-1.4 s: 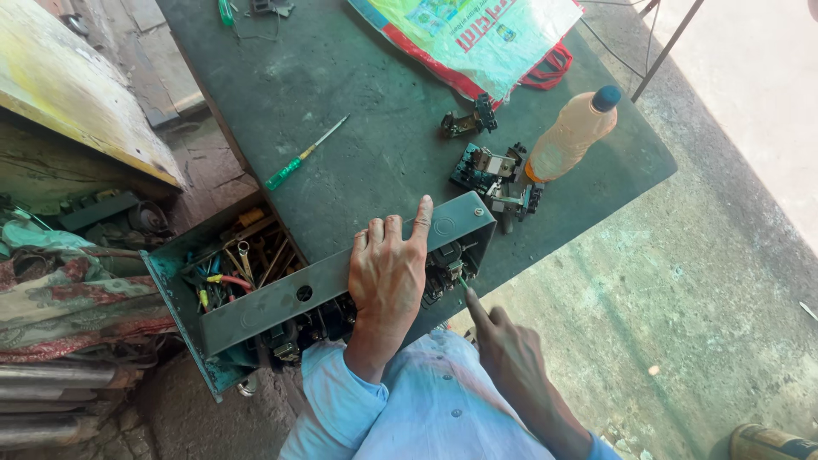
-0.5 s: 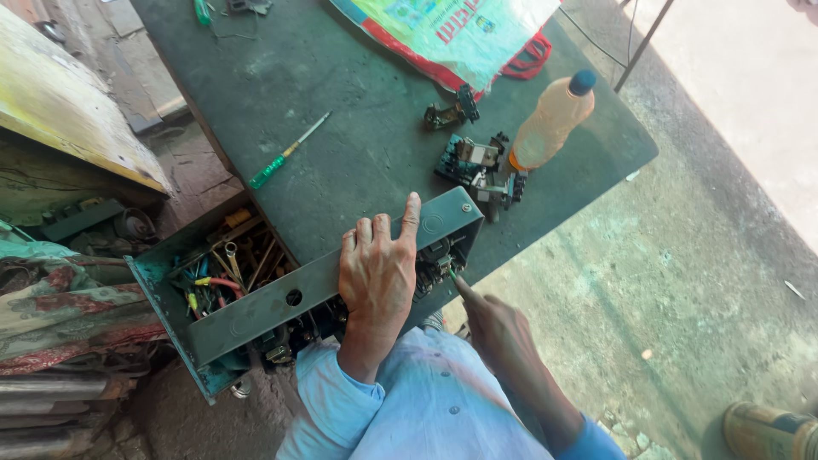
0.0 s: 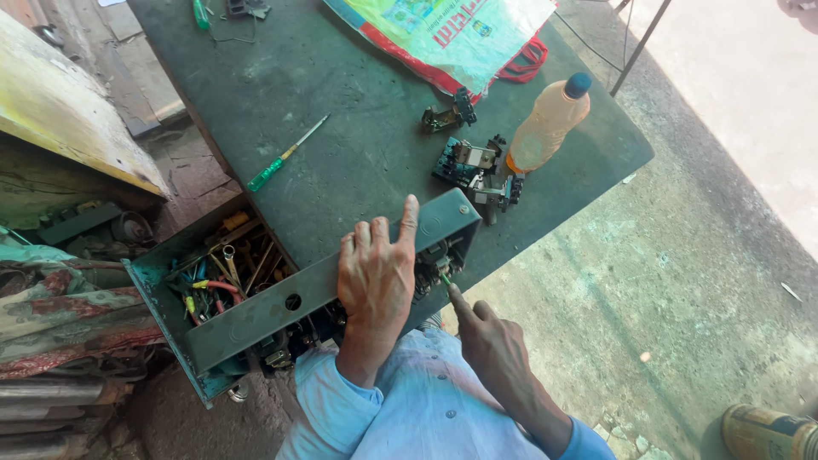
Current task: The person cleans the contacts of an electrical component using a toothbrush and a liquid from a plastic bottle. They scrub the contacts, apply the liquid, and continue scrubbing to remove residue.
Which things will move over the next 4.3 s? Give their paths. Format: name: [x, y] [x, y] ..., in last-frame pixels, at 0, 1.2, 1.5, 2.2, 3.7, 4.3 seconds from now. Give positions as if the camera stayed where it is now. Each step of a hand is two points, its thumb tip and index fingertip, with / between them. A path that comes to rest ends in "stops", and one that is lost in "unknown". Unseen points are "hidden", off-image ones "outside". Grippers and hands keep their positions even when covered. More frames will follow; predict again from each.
green toothbrush: [452, 291] [452, 301] [451, 292] [452, 296] [439, 292] [435, 290]
right hand: [470, 327]/[461, 293] [470, 335]/[452, 293] [466, 330]/[454, 290] [466, 329]/[453, 290] [452, 328]/[440, 290] [463, 329]/[444, 292]

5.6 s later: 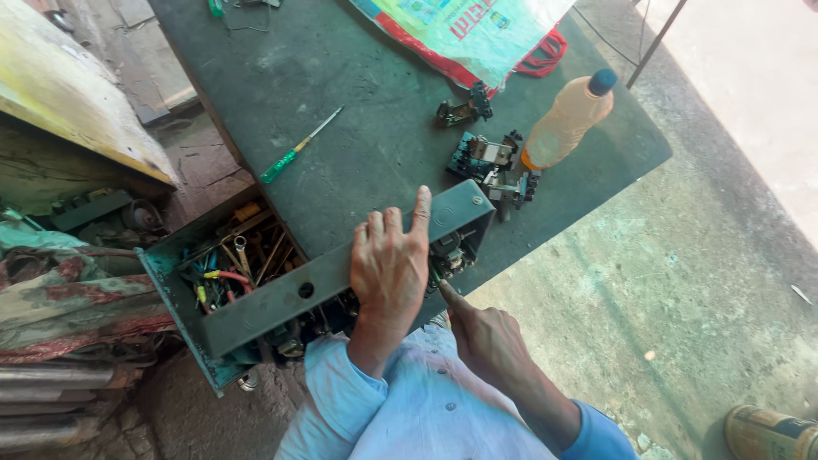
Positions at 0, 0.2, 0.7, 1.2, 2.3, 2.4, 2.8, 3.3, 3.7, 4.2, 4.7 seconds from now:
green toothbrush: [442, 284] [455, 300] [442, 283] [453, 301] [458, 286] [458, 278] [453, 274] [462, 291] [466, 293] [451, 272] [464, 294]
right hand: [457, 323]/[449, 288] [470, 331]/[451, 288] [469, 331]/[456, 293] [472, 340]/[452, 295] [468, 313]/[456, 277] [471, 306]/[459, 281] [479, 318]/[458, 276] [477, 327]/[468, 292] [480, 325]/[467, 285] [477, 322]/[463, 283] [479, 329]/[464, 287]

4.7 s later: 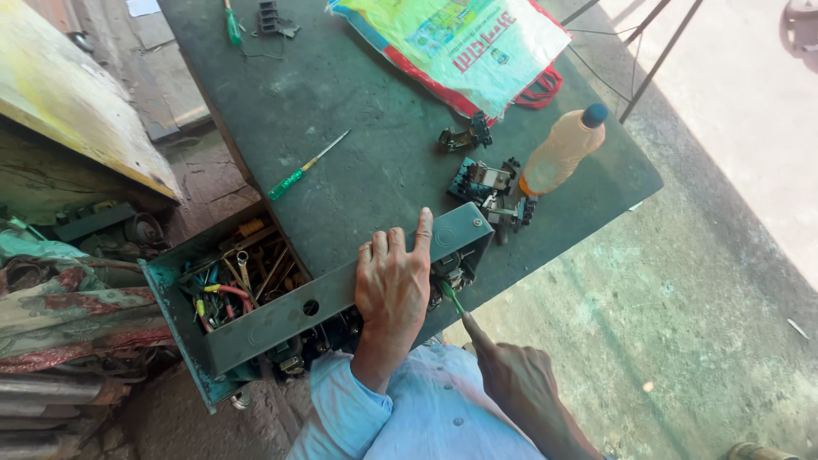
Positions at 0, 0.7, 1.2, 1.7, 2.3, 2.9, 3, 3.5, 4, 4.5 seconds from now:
green toothbrush: [460, 308] [464, 290] [465, 303] [454, 288] [458, 297] [456, 294] [463, 297] [456, 292] [469, 307] [473, 292]
left hand: [409, 245]/[420, 204] [409, 246]/[419, 205] [401, 246]/[413, 207] [399, 247]/[412, 206] [393, 255]/[410, 212] [407, 255]/[418, 213] [410, 255]/[422, 212] [402, 252]/[412, 210] stops
right hand: [475, 343]/[461, 301] [480, 334]/[470, 294] [483, 344]/[467, 300] [470, 325]/[461, 291] [467, 317]/[455, 288] [466, 318]/[455, 290] [469, 319]/[456, 293] [481, 339]/[465, 292] [487, 344]/[475, 301] [487, 331]/[478, 287]

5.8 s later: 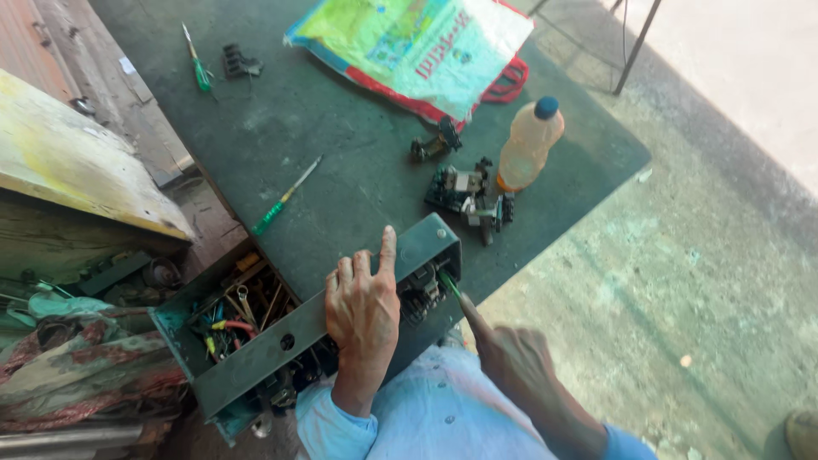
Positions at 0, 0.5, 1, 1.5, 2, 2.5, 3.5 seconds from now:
green toothbrush: [458, 293] [473, 293] [464, 299] [435, 281] [445, 295] [440, 301] [432, 320]
right hand: [483, 338]/[463, 292] [500, 324]/[485, 296] [487, 339]/[470, 306] [474, 320]/[448, 283] [472, 325]/[448, 288] [469, 335]/[453, 299] [458, 352]/[436, 317]

